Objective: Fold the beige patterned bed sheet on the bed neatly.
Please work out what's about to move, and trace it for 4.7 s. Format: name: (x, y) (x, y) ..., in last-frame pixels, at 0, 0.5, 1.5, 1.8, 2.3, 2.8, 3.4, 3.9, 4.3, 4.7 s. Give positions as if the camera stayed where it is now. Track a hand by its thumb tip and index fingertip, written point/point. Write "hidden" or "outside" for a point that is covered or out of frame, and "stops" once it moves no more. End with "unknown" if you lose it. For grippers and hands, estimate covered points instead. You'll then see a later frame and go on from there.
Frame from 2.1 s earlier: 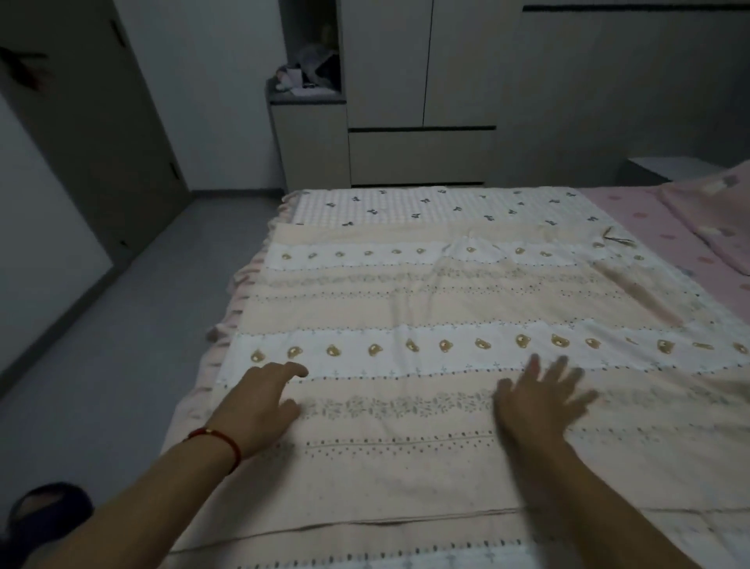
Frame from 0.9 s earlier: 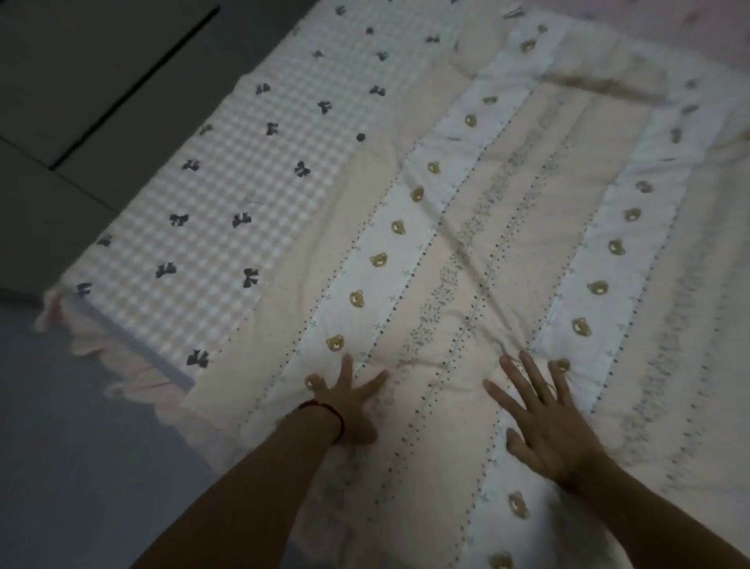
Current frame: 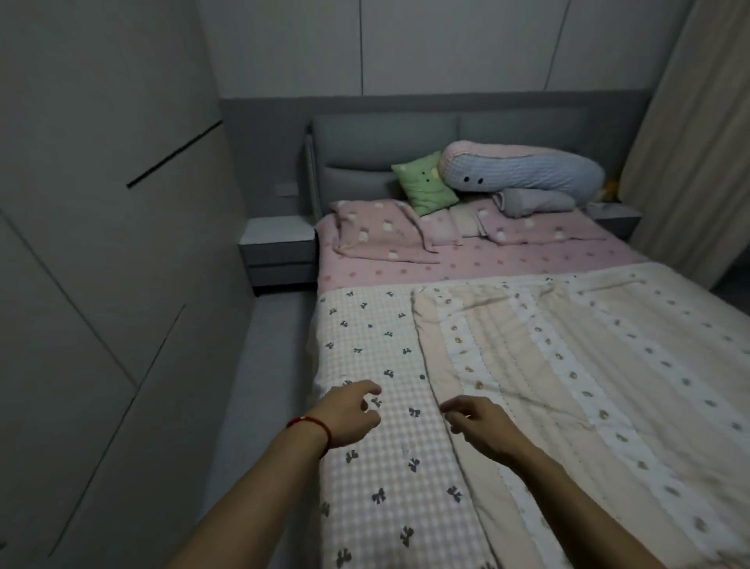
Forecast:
beige striped patterned bed sheet: (609, 393) (609, 393) (609, 393) (511, 302) (496, 299) (482, 292) (488, 299) (506, 303) (527, 312) (535, 313)
left hand: (375, 411)/(382, 388) (280, 331)/(294, 326) (374, 269)/(383, 273) (424, 289)/(426, 293) (420, 287)/(424, 293) (415, 278)/(408, 274) (410, 284)/(405, 280) (420, 283)/(425, 280) (492, 276)/(496, 280) (506, 278)/(501, 278)
right hand: (450, 415)/(439, 410) (342, 347)/(337, 343) (386, 299)/(399, 302) (375, 313)/(402, 321) (369, 318)/(393, 328) (390, 319)/(412, 318) (416, 298)/(420, 302) (449, 293)/(467, 299) (450, 307)/(467, 316) (454, 301)/(466, 315)

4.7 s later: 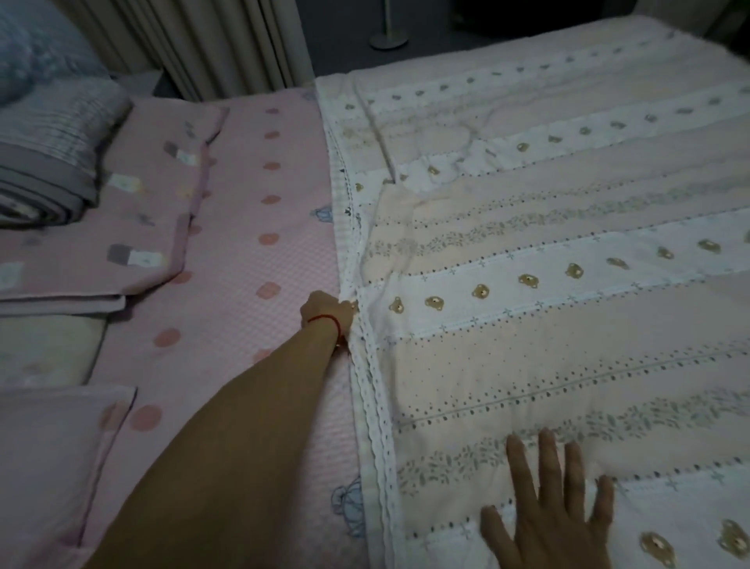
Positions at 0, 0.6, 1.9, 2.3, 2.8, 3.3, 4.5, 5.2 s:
beige striped patterned bed sheet: (557, 264) (527, 230) (512, 224) (508, 259) (612, 283) outside (487, 250) (487, 250)
left hand: (352, 301)/(342, 313) (344, 239)/(342, 239) (340, 219)/(324, 209) (383, 354)/(363, 346) (387, 370)/(351, 357) outside unknown
right hand: (489, 498)/(518, 453) (400, 367)/(420, 325) (404, 358)/(422, 319) (401, 350)/(416, 315) (444, 537)/(477, 467) outside unknown

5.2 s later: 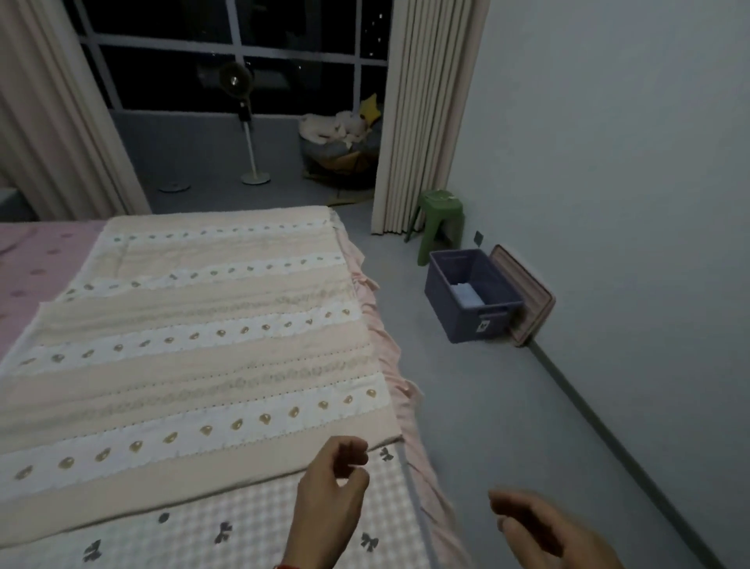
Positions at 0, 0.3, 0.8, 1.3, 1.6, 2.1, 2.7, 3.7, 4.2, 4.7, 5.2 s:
beige striped patterned bed sheet: (211, 334) (211, 334) (211, 334) (211, 334) (211, 334) (211, 334) (272, 195) (267, 195) (281, 167) (292, 199) (304, 230)
left hand: (359, 471)/(371, 451) (461, 368)/(466, 350) (513, 261)/(510, 246) (426, 192)/(426, 187) (386, 181)/(386, 178) (341, 164)/(340, 162) (321, 175)/(315, 177) (315, 183)/(314, 185) (306, 169)/(311, 174) (325, 211)/(332, 210) (335, 247)/(344, 243)

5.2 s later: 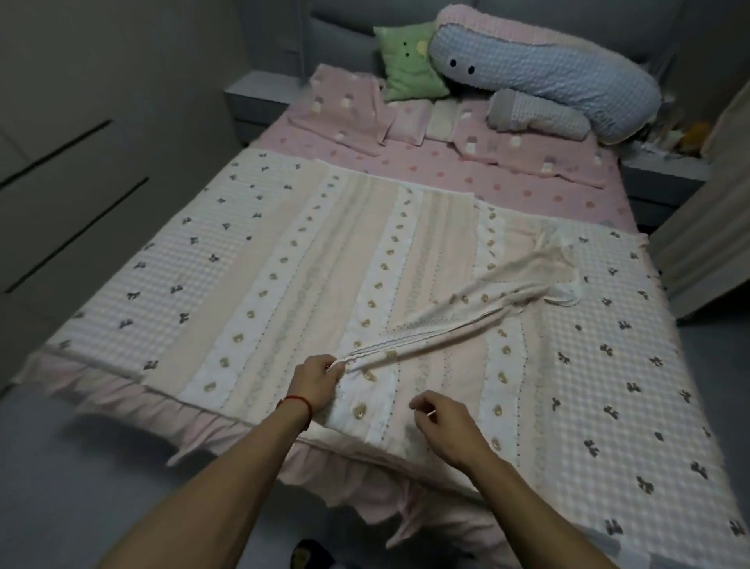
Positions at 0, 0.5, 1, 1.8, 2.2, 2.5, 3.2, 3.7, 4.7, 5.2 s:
beige striped patterned bed sheet: (375, 311) (359, 291) (296, 320) (300, 333) (324, 332) (341, 333) (339, 340) (343, 328) (373, 306) (368, 312)
left hand: (342, 362)/(340, 379) (229, 345)/(234, 355) (177, 368)/(179, 378) (154, 382)/(151, 391) (152, 382)/(150, 394) (147, 380)/(149, 394) (149, 382)/(147, 389) (148, 386)/(140, 385) (287, 313)/(283, 313) (286, 317)/(284, 316)
right hand: (419, 413)/(411, 409) (250, 347)/(252, 341) (200, 342)/(206, 342) (200, 351)/(197, 346) (236, 418)/(249, 406) (252, 421)/(253, 417) (253, 417)/(255, 420) (245, 413)/(249, 419) (319, 349)/(335, 335) (310, 339)/(333, 337)

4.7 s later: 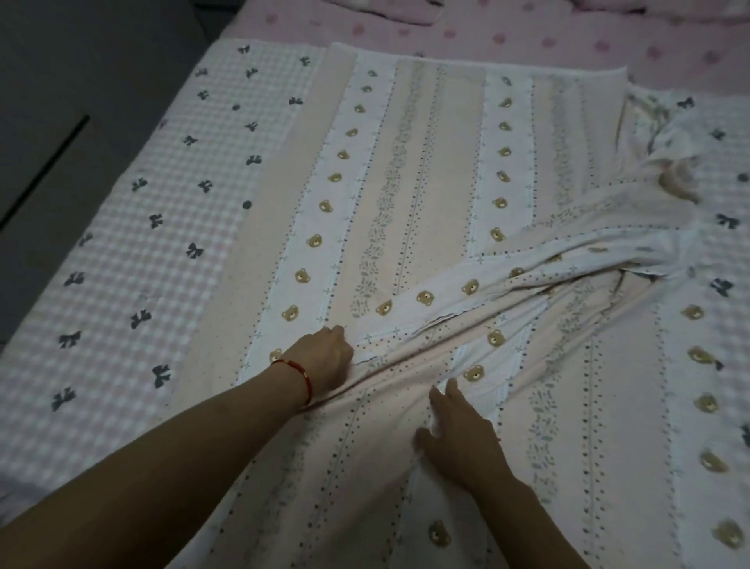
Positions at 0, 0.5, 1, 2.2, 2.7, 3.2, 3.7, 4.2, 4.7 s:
beige striped patterned bed sheet: (480, 305) (473, 315) (472, 316) (449, 296) stops
left hand: (341, 349)/(333, 345) (340, 356)/(336, 352) (330, 345)/(328, 344) (87, 396)/(112, 350) unknown
right hand: (417, 423)/(435, 381) (399, 412)/(429, 384) (406, 416)/(433, 386) (239, 386)/(267, 350) outside outside outside outside outside

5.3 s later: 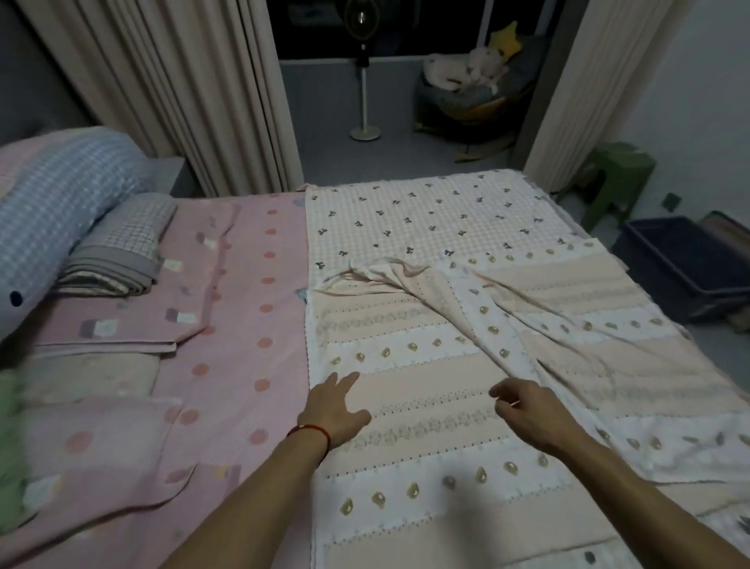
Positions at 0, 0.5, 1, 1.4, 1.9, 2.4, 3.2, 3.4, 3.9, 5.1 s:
beige striped patterned bed sheet: (504, 381) (504, 381) (460, 329) (464, 333) (457, 368) (448, 381) (426, 383) (416, 372) (418, 337) (435, 330)
left hand: (371, 411)/(356, 367) (384, 326)/(383, 309) (383, 336)/(378, 321) (385, 336)/(379, 321) (380, 380)/(346, 360) (350, 432)/(345, 423) (343, 404)/(341, 409) (361, 388)/(362, 368) (304, 351)/(298, 340) (303, 355)/(295, 341)
right hand: (495, 403)/(489, 394) (451, 284)/(470, 281) (449, 278)/(457, 282) (401, 350)/(396, 343) (365, 430)/(369, 430) (376, 484)/(376, 475) (365, 464)/(365, 465) (360, 371)/(361, 370) (407, 297)/(413, 289) (375, 308)/(392, 292)

